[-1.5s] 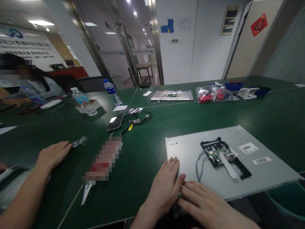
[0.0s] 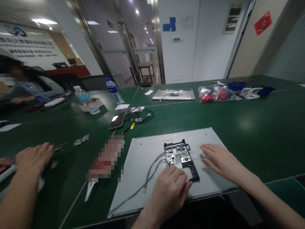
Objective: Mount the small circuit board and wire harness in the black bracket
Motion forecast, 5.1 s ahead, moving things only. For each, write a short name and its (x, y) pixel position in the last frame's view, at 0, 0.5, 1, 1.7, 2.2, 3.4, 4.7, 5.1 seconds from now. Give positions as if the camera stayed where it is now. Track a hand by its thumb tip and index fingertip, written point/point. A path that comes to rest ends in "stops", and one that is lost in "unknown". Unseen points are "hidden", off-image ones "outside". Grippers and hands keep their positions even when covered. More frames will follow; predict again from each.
left hand: (189, 182)/(188, 184) (195, 183)/(190, 190) (187, 177)/(184, 183) (180, 173)/(182, 162) (181, 173)/(182, 161) (182, 170)/(183, 157) stops
right hand: (204, 160)/(199, 149) (178, 155)/(177, 155) (177, 157)/(177, 158) (180, 156)/(180, 158) (180, 154)/(179, 155) (202, 162)/(199, 146) (198, 181)/(199, 177) (194, 172)/(195, 166)

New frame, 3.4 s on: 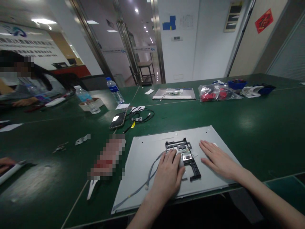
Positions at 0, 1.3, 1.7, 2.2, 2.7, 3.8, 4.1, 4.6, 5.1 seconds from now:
right hand: (202, 160)/(199, 144) (199, 179)/(199, 175) (194, 170)/(195, 164) (181, 159)/(177, 152) (182, 163)/(174, 151) (186, 148)/(181, 138) (184, 149)/(180, 143) (184, 147)/(181, 143) (183, 150)/(181, 147)

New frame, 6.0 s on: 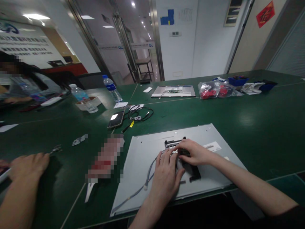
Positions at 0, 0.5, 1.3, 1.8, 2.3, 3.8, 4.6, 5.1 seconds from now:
white flat ribbon cable: (180, 163) (180, 162) (181, 161) (180, 160) (181, 161) (179, 158) stops
left hand: (181, 168)/(180, 155) (179, 166)/(178, 155) (183, 172)/(185, 170) (182, 169)/(183, 169) (179, 166)/(180, 164) (181, 168)/(183, 161) (180, 167)/(184, 165) (179, 168)/(184, 165)
right hand: (181, 158)/(172, 152) (181, 153)/(177, 152) (180, 154)/(179, 155) (180, 153)/(180, 155) (180, 153)/(180, 155) (179, 153)/(180, 156) stops

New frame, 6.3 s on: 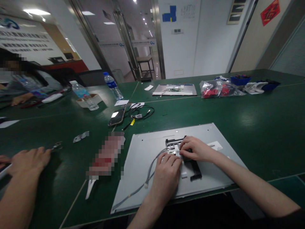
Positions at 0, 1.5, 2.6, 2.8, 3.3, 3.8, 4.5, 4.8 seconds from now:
right hand: (180, 153)/(182, 157) (180, 153)/(182, 157) (181, 153)/(182, 157) (181, 152)/(182, 156) (198, 148)/(196, 135) (202, 157)/(202, 141) (179, 150)/(177, 149) (178, 152)/(178, 152)

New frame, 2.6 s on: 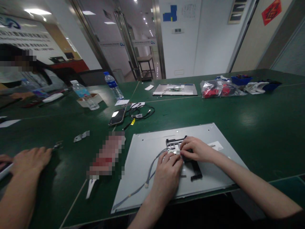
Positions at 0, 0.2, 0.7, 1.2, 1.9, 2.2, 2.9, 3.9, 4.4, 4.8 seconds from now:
left hand: (180, 165)/(185, 161) (180, 165)/(186, 161) (179, 165)/(185, 161) (179, 165)/(185, 161) (179, 165)/(185, 161) (181, 165)/(185, 162) (182, 166)/(185, 166) (186, 171)/(185, 169) (185, 170)/(185, 166) (181, 167)/(185, 164)
right hand: (182, 153)/(183, 157) (181, 153)/(182, 156) (199, 148)/(196, 135) (202, 157)/(202, 141) (179, 150)/(177, 149) stops

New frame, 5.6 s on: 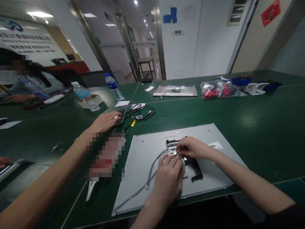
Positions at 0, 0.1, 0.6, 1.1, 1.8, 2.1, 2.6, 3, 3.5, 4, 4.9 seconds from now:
left hand: (183, 169)/(186, 166) (183, 169)/(186, 166) (182, 170)/(185, 167) (181, 169)/(185, 168) (182, 169)/(184, 167) (182, 170)/(185, 167) (182, 169)/(185, 168) (183, 169)/(185, 165) (186, 176)/(188, 177) (185, 173)/(188, 169) (186, 172)/(187, 172)
right hand: (180, 154)/(178, 153) (180, 154)/(178, 153) (180, 153)/(178, 152) (180, 153)/(177, 157) (177, 153)/(178, 157) (178, 151)/(183, 157) (178, 155)/(179, 156) (182, 154)/(177, 152) stops

